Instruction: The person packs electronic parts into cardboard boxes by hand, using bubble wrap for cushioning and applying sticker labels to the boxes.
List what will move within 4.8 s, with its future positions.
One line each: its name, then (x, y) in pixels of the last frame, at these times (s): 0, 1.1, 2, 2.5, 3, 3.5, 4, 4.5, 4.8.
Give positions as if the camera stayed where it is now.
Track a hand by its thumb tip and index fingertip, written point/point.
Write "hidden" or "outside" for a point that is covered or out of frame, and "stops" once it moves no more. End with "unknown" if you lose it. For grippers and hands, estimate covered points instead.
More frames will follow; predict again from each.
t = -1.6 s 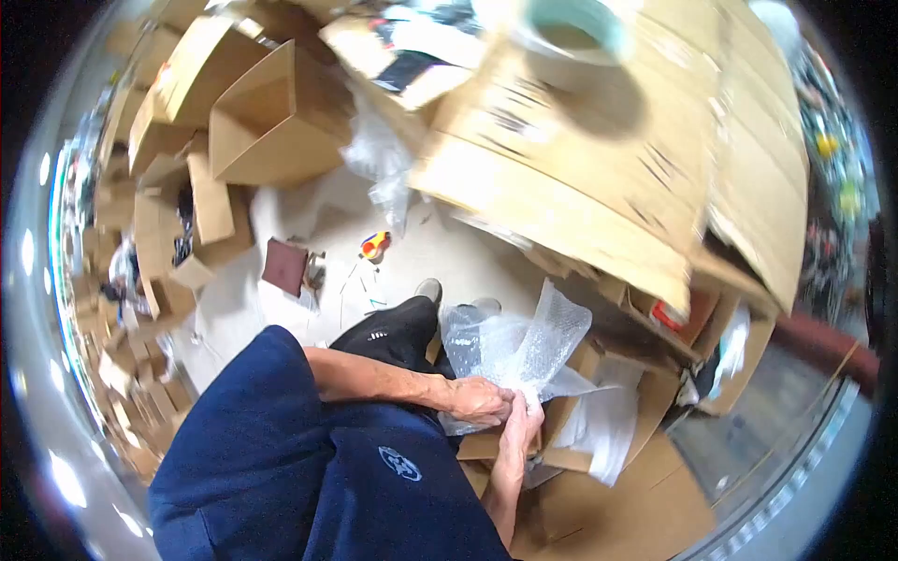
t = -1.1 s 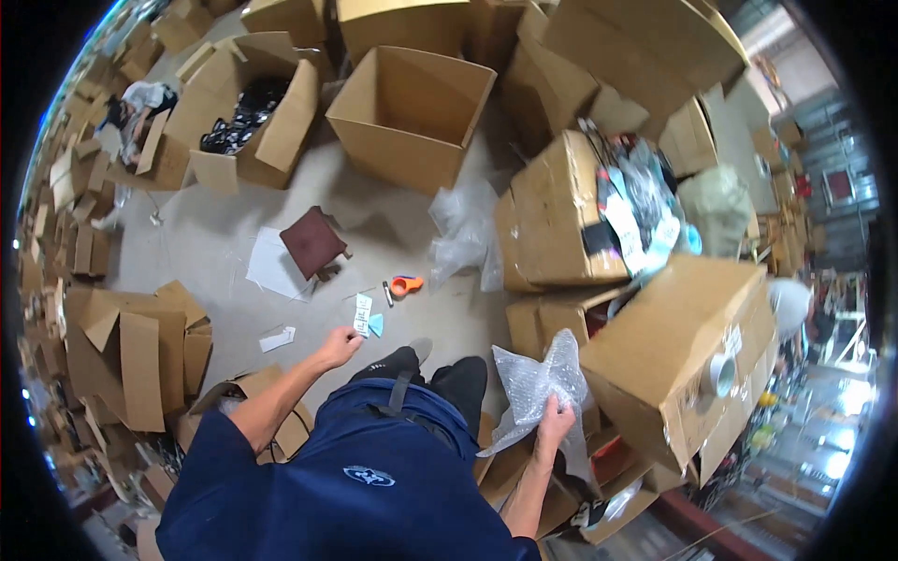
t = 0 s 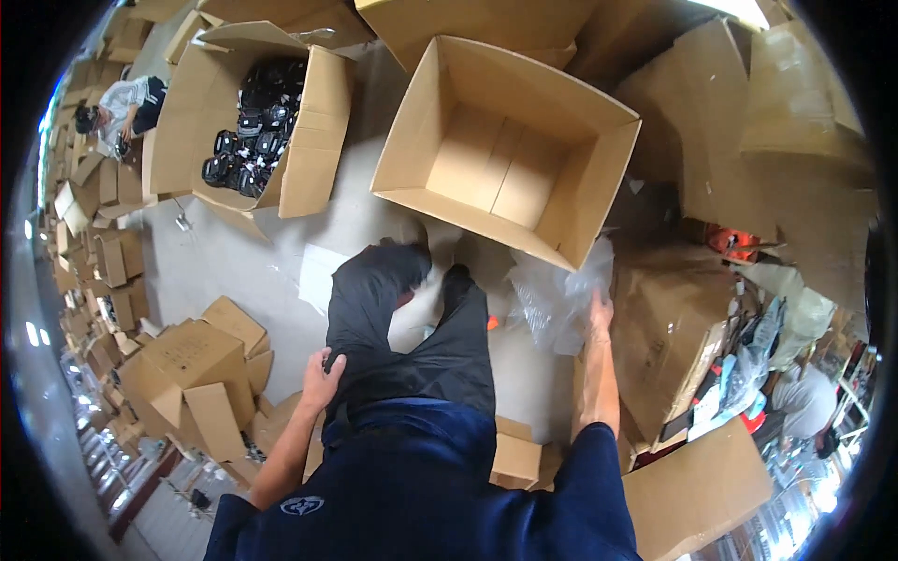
bubble wrap sheet: (572, 295) (517, 307) (517, 307) (517, 307) (517, 307) (517, 307) (517, 307) (517, 307) (532, 338)
plain cardboard packing box: (502, 154) (502, 154) (501, 159) (492, 172) (507, 144) (502, 168) (466, 174) (462, 165) (505, 185)
left hand: (341, 359)/(329, 351) (414, 274)/(421, 261) (436, 209)/(437, 204) (393, 284)/(405, 264) (422, 222)/(428, 214) (389, 176)/(392, 158) (359, 159)/(366, 151) (362, 155)/(367, 145) (404, 149)/(409, 138)
right hand: (593, 288)/(596, 290) (444, 306)/(453, 300) (466, 307)/(482, 310) (448, 315)/(458, 299) (476, 244)/(478, 236) (475, 255)/(476, 251) (569, 237)/(596, 248) (523, 241)/(518, 237) (536, 338)/(545, 341)

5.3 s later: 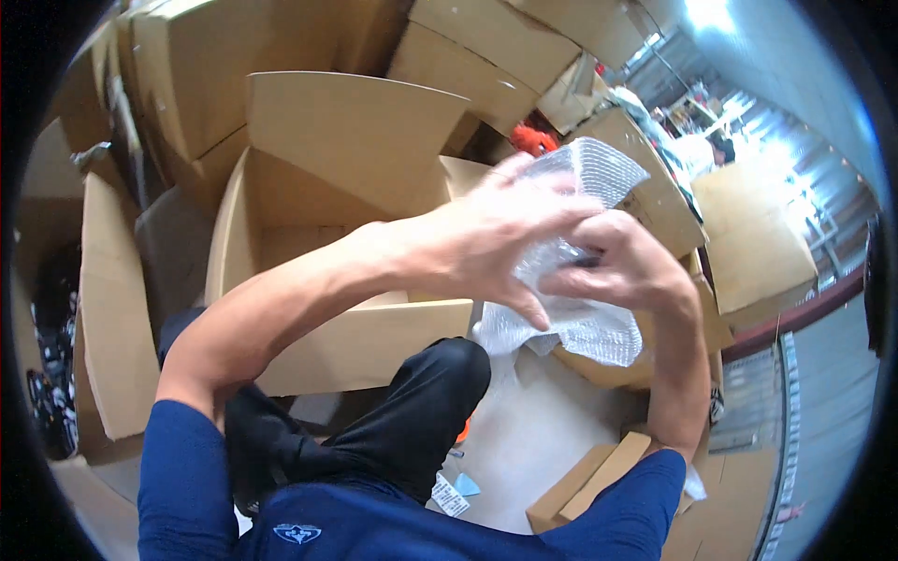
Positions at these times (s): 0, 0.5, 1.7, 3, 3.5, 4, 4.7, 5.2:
bubble wrap sheet: (564, 266) (342, 235) (358, 286) (341, 283) stops
label sheet with blue backing: (452, 492) (452, 492) hidden (500, 444) (486, 435) (461, 431) (425, 423) hidden
white handwritten label: hidden hidden hidden hidden hidden (584, 411) (481, 225) (410, 172)
plain cardboard packing box: (351, 238) (351, 238) (351, 238) (351, 238) (351, 238) (351, 238) (351, 238) (326, 224)
left hand: (544, 310)/(598, 215) (329, 87)/(341, 55) (323, 323)/(322, 285) (489, 449)/(489, 402) (482, 453)/(491, 443) (502, 438)/(510, 399) (397, 175)/(389, 145) (305, 221)/(309, 205)
right hand: (560, 284)/(548, 254) (464, 156)/(476, 149) (394, 285)/(400, 252) (505, 441)/(500, 436) (487, 442)/(498, 428) (604, 408)/(605, 403) (485, 235)/(482, 233) (412, 166)/(414, 166)

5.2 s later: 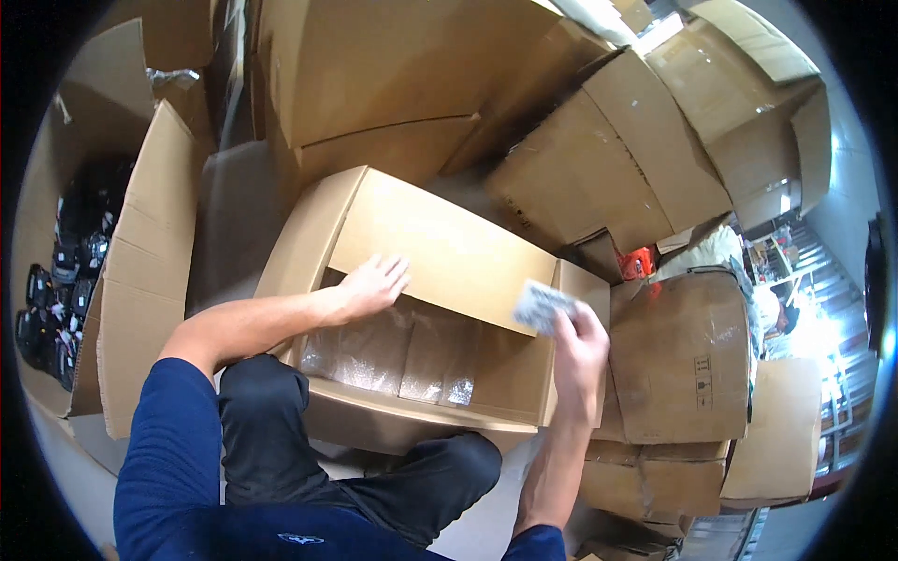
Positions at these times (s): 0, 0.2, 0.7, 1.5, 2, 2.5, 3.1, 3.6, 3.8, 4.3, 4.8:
white handwritten label: (543, 307) (476, 244) (480, 247) (374, 289) hidden hidden hidden hidden hidden hidden hidden
plain cardboard packing box: (428, 316) (422, 315) (420, 315) (384, 274) stops
large cardboard box of parts: (98, 259) (98, 259) (98, 259) (63, 275) (59, 286) (51, 291) (70, 301) stops
black electronic part with cable: hidden hidden hidden (46, 287) (46, 287) (43, 312) (50, 271) (225, 379) (254, 388) (278, 385) (278, 383)
small white sticker: hidden hidden hidden hidden hidden hidden (53, 267) (211, 370) (238, 379) (264, 379) (263, 377)
left hand: (399, 283)/(410, 267) (393, 288)/(405, 271) (402, 291)/(413, 271) (102, 399)/(88, 406) (100, 438)/(95, 448) (56, 303)/(52, 325) (44, 296)/(41, 269) (192, 376)/(183, 350) (227, 383)/(224, 364) (254, 386)/(254, 371) (255, 382)/(255, 367)
right hand: (553, 311)/(553, 309) (486, 243)/(486, 244) (482, 243)/(485, 247) (185, 299)/(155, 251) (114, 342)/(116, 347) (104, 385)/(101, 382) (106, 392)/(112, 307) (226, 383)/(248, 335) (251, 391)/(277, 348) (270, 387)/(301, 356) (266, 386)/(301, 356)

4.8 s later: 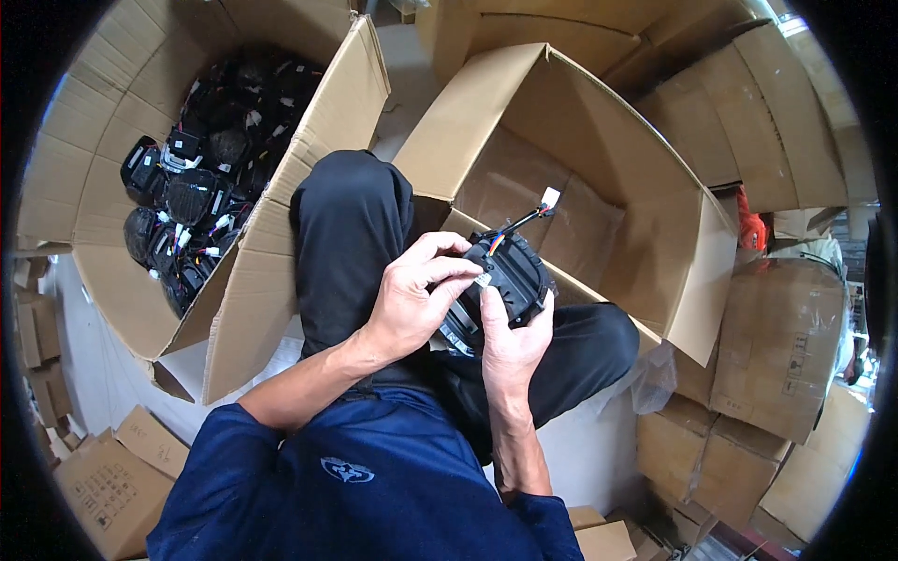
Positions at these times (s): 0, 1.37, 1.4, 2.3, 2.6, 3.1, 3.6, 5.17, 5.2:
black electronic part with cable: (498, 288) (509, 302) (509, 303) (509, 307) (508, 310) (508, 311) (505, 316) (455, 375) (455, 375)
small white sticker: (483, 279) (488, 295) (488, 296) (490, 304) (492, 300) (488, 306) (492, 307) (515, 291) (514, 291)
left hand: (471, 283)/(476, 269) (478, 295)/(473, 285) (479, 294)/(473, 284) (478, 303)/(481, 298) (477, 300)/(481, 289) (479, 303)/(481, 297) (478, 313)/(483, 297) (496, 296)/(506, 296) (496, 296)/(506, 296)
right hand: (487, 289)/(520, 266) (486, 311)/(531, 288) (487, 311)/(532, 288) (487, 318)/(535, 296) (492, 317)/(537, 296) (488, 322)/(535, 301) (494, 322)/(534, 298) (520, 301)/(512, 289) (523, 301)/(513, 289)

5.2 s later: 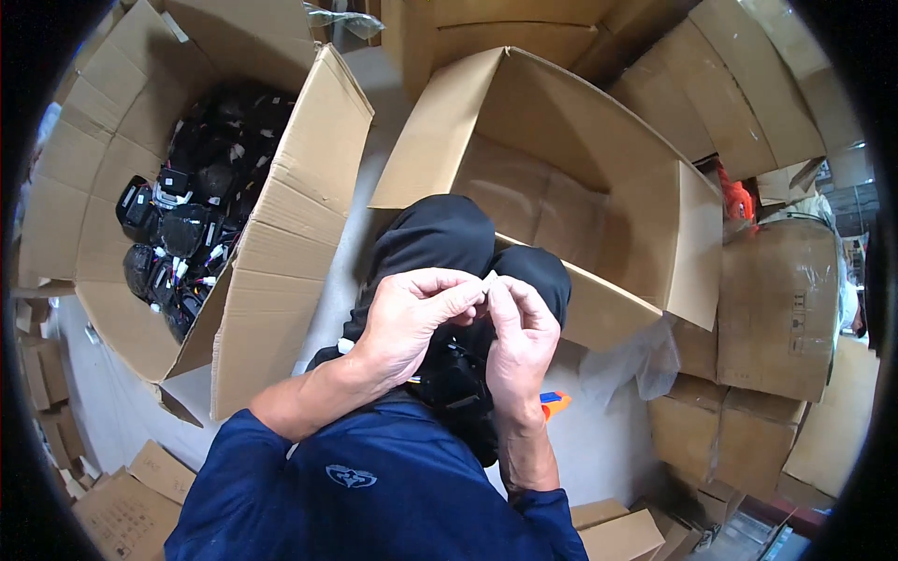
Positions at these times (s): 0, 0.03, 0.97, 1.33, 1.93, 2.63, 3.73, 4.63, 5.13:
plain cardboard packing box: (554, 196) (554, 196) (554, 196) (554, 196) (571, 184) (570, 191) (592, 182) (557, 176) (557, 176)
black electronic part with cable: (449, 376) (449, 376) (449, 376) (449, 376) (449, 376) (449, 376) (449, 376) (466, 391) (567, 324)
small white sticker: (490, 280) (489, 280) (486, 289) (502, 176) (572, 120) (545, 84) hidden hidden hidden
left hand: (471, 286)/(482, 286) (472, 286)/(482, 287) (481, 292)/(480, 281) (494, 178)/(497, 183) (580, 119)/(573, 118) (555, 99)/(542, 86) (541, 127)/(541, 83) (483, 387)/(500, 325) (613, 258)/(612, 292)
right hand: (496, 290)/(487, 280) (499, 289)/(488, 279) (493, 297)/(483, 294) (608, 137)/(615, 123) (539, 178)/(564, 147) (545, 174)/(558, 150) (633, 255)/(653, 249) (542, 347)/(549, 324) (576, 390)/(582, 233)

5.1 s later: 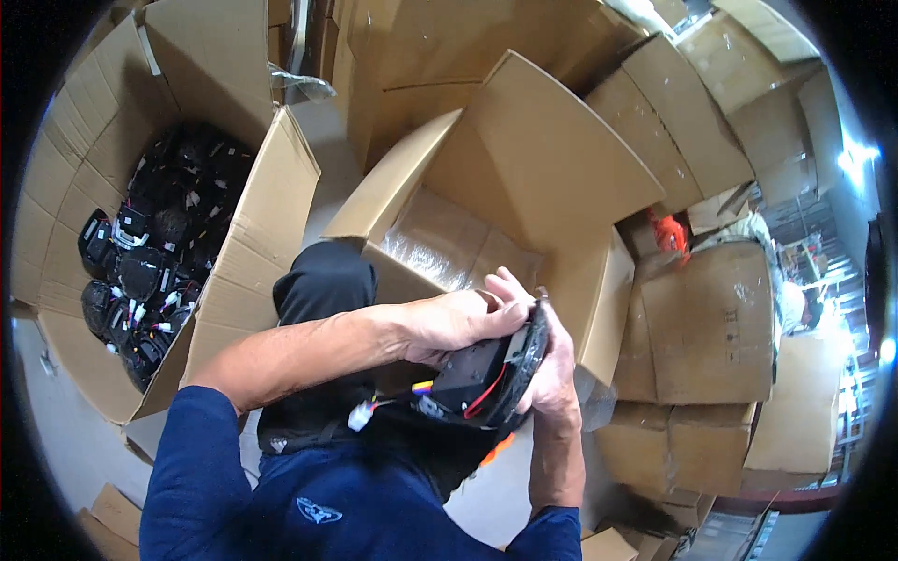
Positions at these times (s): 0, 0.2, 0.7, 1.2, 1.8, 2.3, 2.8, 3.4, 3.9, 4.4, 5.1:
black electronic part with cable: (488, 367) (501, 246) (442, 206) hidden hidden (432, 201) stops
bunch of black electronic parts: hidden hidden hidden (152, 280) (182, 330) (123, 265) (297, 47) (473, 185) (473, 172) (479, 164) (475, 170)
black electronic part with cable: hidden hidden hidden hidden hidden hidden hidden (500, 201) (487, 174) stops
black electronic part with cable: hidden hidden hidden hidden hidden hidden hidden (508, 234) (508, 234) (510, 224) (503, 192)
left hand: (529, 309)/(533, 337) (498, 218)/(500, 229) (466, 225)/(463, 227) (417, 206)/(409, 209) (183, 346)/(159, 303) (87, 228)/(98, 241) (293, 6)/(301, 20) (471, 120)/(462, 148) (456, 124)/(448, 155) (469, 143)/(459, 167) (455, 134)/(451, 163)
right hand: (505, 422)/(503, 289) (528, 272)/(529, 229) (447, 207)/(446, 208) (454, 243)/(457, 248) (497, 303)/(498, 298) (483, 272)/(482, 263) (421, 118)/(315, 112) (494, 217)/(492, 219) (482, 241)/(492, 243) (503, 306)/(503, 289) (483, 248)/(501, 239)

